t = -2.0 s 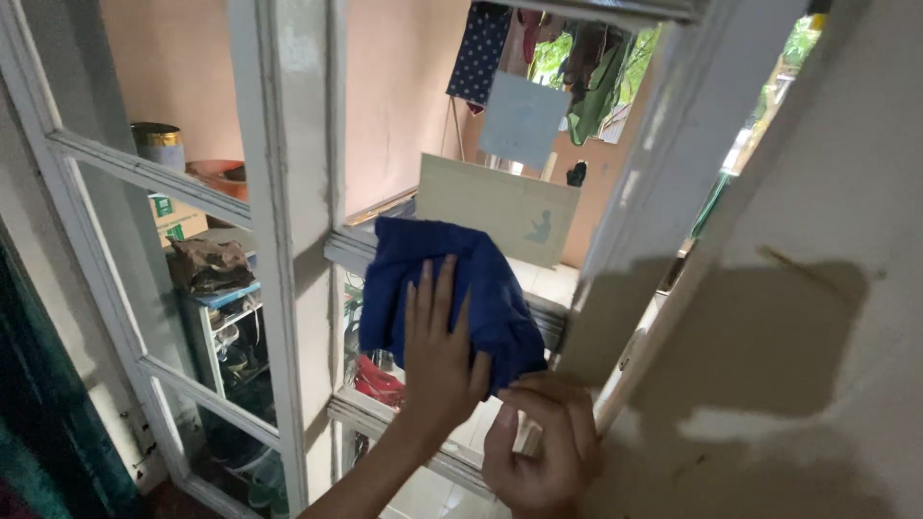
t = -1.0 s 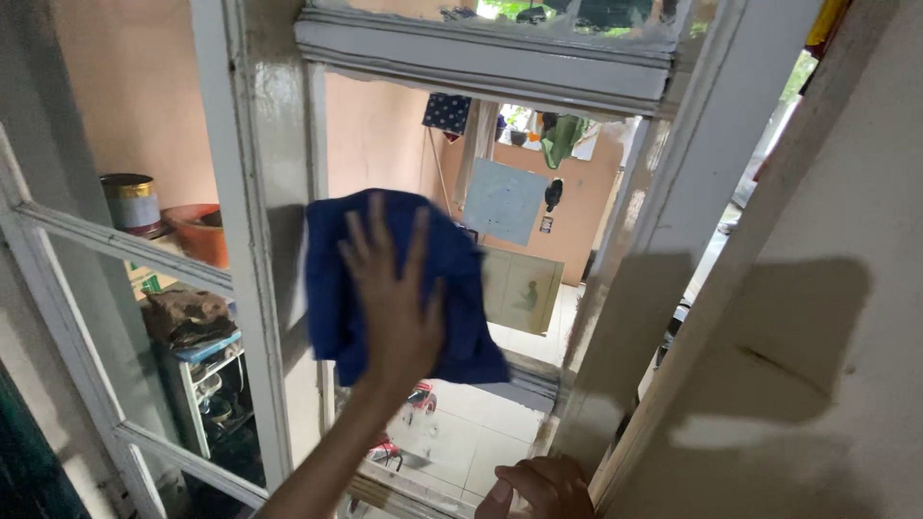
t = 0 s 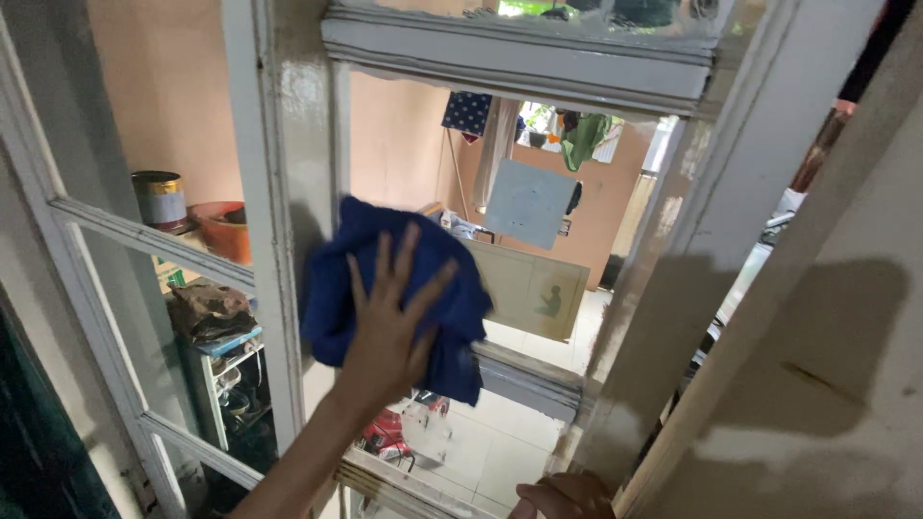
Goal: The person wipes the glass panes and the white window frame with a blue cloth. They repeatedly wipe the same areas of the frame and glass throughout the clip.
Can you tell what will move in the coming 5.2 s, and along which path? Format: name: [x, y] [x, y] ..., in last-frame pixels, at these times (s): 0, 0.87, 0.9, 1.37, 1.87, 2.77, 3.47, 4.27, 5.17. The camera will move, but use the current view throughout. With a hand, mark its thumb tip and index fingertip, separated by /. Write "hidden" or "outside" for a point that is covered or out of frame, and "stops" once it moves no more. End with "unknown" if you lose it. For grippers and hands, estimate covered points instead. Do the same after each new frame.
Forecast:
blue cloth: [395, 296] [389, 236] [388, 239] [395, 256] [382, 170] [517, 372] [356, 355] [366, 479] outside
left hand: [442, 323]/[455, 265] [445, 254]/[409, 167] [440, 254]/[410, 174] [423, 255]/[399, 193] [394, 156]/[380, 87] [551, 401]/[580, 348] [387, 358]/[382, 316] [382, 479]/[376, 442] outside
right hand: [533, 495]/[520, 488] outside/[529, 494] outside/[529, 495] outside/[535, 495] outside/[532, 492] outside/[546, 507] [540, 516]/[529, 506] outside outside

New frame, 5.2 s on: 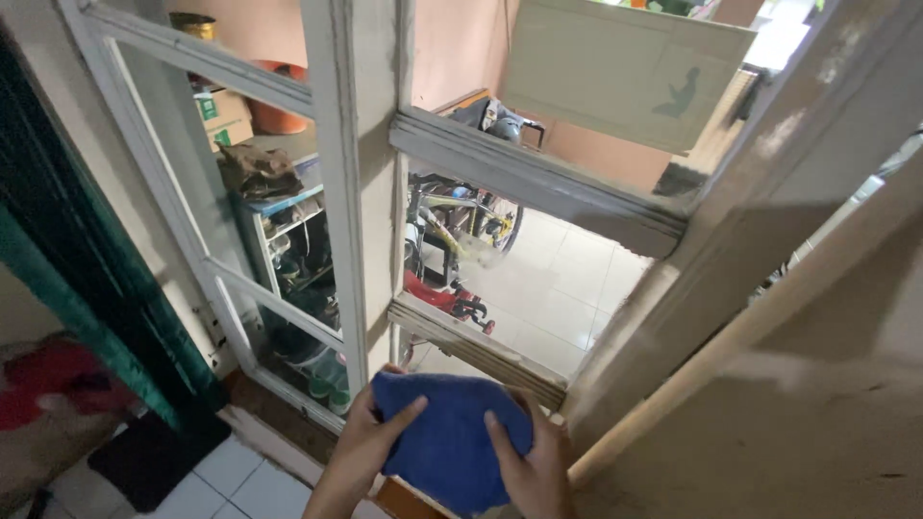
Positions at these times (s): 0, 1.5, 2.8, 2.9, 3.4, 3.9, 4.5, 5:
blue cloth: [451, 437] [514, 268] [334, 312] [340, 343] [346, 266] [347, 362] [350, 355] [389, 278]
left hand: [424, 397]/[414, 383] [307, 319]/[348, 336] [257, 339]/[283, 353] [252, 342]/[286, 359] [257, 349]/[289, 363] [278, 361]/[302, 377] [283, 345]/[301, 368] [289, 341]/[312, 357]
right hand: [491, 418]/[502, 394] [495, 277]/[544, 255] [318, 308]/[309, 307] [316, 337]/[303, 323] [326, 274]/[311, 256] [329, 374]/[318, 353] [349, 353]/[347, 344] [403, 260]/[428, 251]

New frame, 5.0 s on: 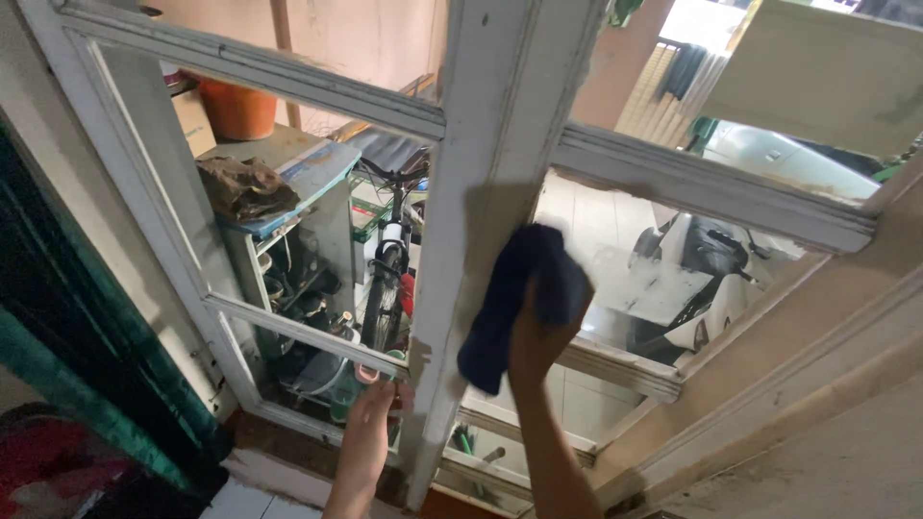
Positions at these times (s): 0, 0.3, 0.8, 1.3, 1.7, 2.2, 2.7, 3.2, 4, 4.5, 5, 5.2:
blue cloth: [519, 300] [489, 357] [509, 388] [445, 441] [416, 385] [449, 233] [433, 346] [456, 252] [465, 244] [440, 294] [442, 325] [443, 287]
left hand: [386, 380]/[411, 392] [399, 380]/[421, 388] [502, 418]/[491, 387] [444, 442]/[412, 434] [410, 384]/[379, 374] [443, 232]/[430, 218] [432, 343]/[424, 329] [456, 263]/[441, 252] [479, 270]/[453, 226] [453, 299]/[425, 271] [440, 337]/[439, 317] [439, 294]/[447, 277]
right hand: [535, 279]/[558, 266] [508, 344]/[523, 328] [501, 404]/[525, 377] [516, 482]/[479, 419] [476, 442]/[441, 400] [482, 347]/[488, 340] [490, 322]/[527, 297] [492, 322]/[529, 300] [494, 324]/[531, 303] [495, 322]/[524, 297] stops

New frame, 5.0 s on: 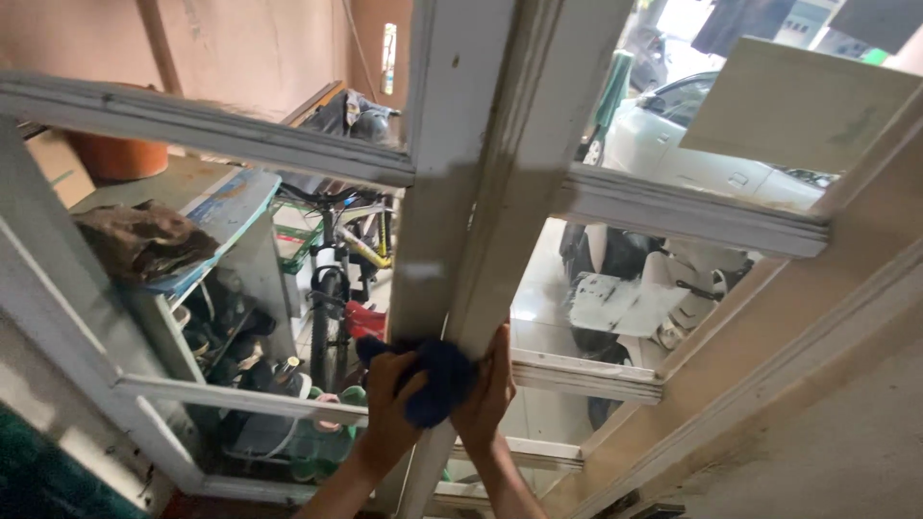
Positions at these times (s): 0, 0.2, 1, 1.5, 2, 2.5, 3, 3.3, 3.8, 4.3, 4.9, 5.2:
blue cloth: [430, 378] [431, 342] [444, 378] [478, 407] [489, 402] [475, 352] [481, 310] [449, 398] [474, 303] [457, 347] [436, 409] [445, 387]
left hand: [430, 390]/[425, 370] [427, 350]/[434, 331] [447, 392]/[431, 365] [446, 399]/[385, 370] [444, 381]/[418, 371] [411, 362]/[415, 327] [348, 359]/[368, 368] [349, 368]/[370, 381] [356, 359]/[379, 373] [369, 366]/[390, 383] [368, 370]/[391, 379] [358, 380]/[373, 380]
right hand: [489, 366]/[508, 332] [488, 365]/[508, 333] [466, 389]/[491, 352] [520, 435]/[550, 395] [461, 454]/[515, 398] [455, 356]/[485, 327] [455, 319]/[464, 292] [430, 403]/[433, 379] [409, 313]/[432, 280] [425, 347]/[431, 319] [421, 414]/[445, 397] [426, 385]/[476, 367]

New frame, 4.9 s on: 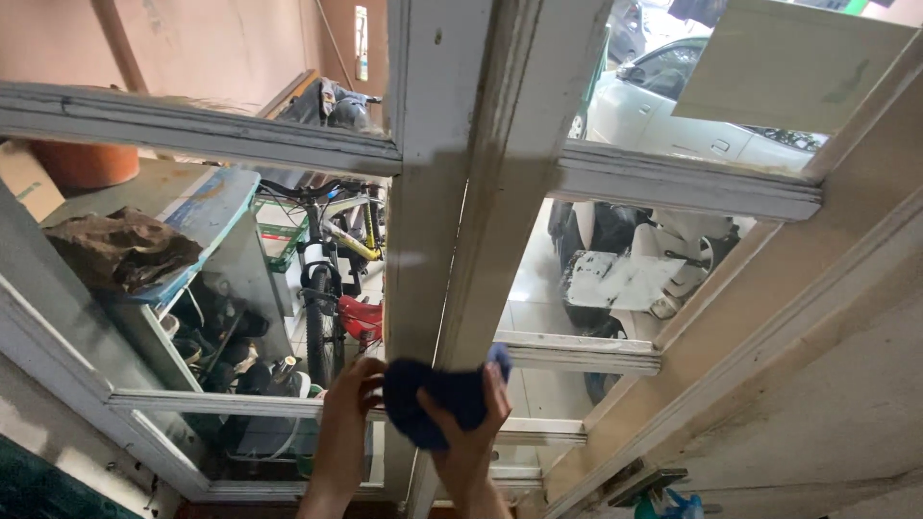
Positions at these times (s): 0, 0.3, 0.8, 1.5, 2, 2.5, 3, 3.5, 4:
blue cloth: [440, 398] [448, 376] [444, 407] [446, 372] [520, 380] [477, 420] [491, 320] [464, 436] [450, 406]
left hand: [368, 364]/[392, 371] [359, 375]/[374, 373] [369, 394]/[385, 394] [351, 393]/[364, 391] [369, 391]/[384, 391] [415, 382]/[423, 363] [379, 391]/[405, 384] [388, 410]/[410, 409] [359, 410]/[387, 411]
right hand: [425, 403]/[448, 385] [428, 375]/[477, 353] [418, 418]/[413, 400] [414, 382]/[433, 371] [518, 386]/[546, 363] [474, 423]/[494, 409] [492, 331]/[523, 302] [473, 439]/[483, 412] [452, 402]/[450, 397]

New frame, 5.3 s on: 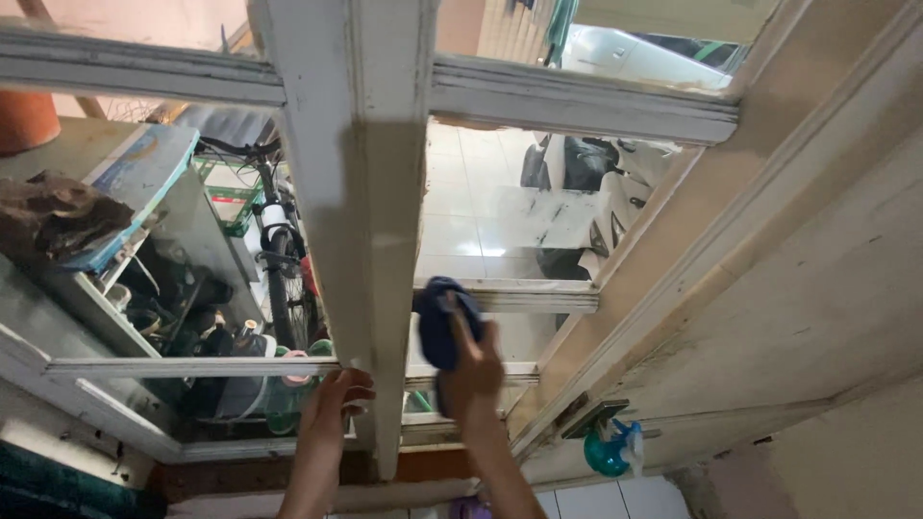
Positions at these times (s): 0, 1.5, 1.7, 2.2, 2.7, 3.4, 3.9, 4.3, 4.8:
blue cloth: [448, 332] [528, 396] [557, 424] [600, 410] [651, 426] [540, 440] [446, 258] [432, 371] [468, 243]
left hand: [341, 366]/[370, 380] [533, 417]/[508, 411] [541, 430]/[533, 441] [575, 415]/[551, 388] [634, 410]/[609, 388] [527, 437]/[500, 412] [405, 468]/[424, 455] [397, 436]/[414, 434] [426, 452]/[441, 439]
right hand: [462, 353]/[458, 298] [542, 390]/[541, 362] [559, 392]/[547, 371] [640, 379]/[619, 370] [663, 397]/[650, 380] [527, 425]/[513, 400] [462, 297]/[472, 229] [443, 381]/[421, 340] [467, 268]/[477, 195]

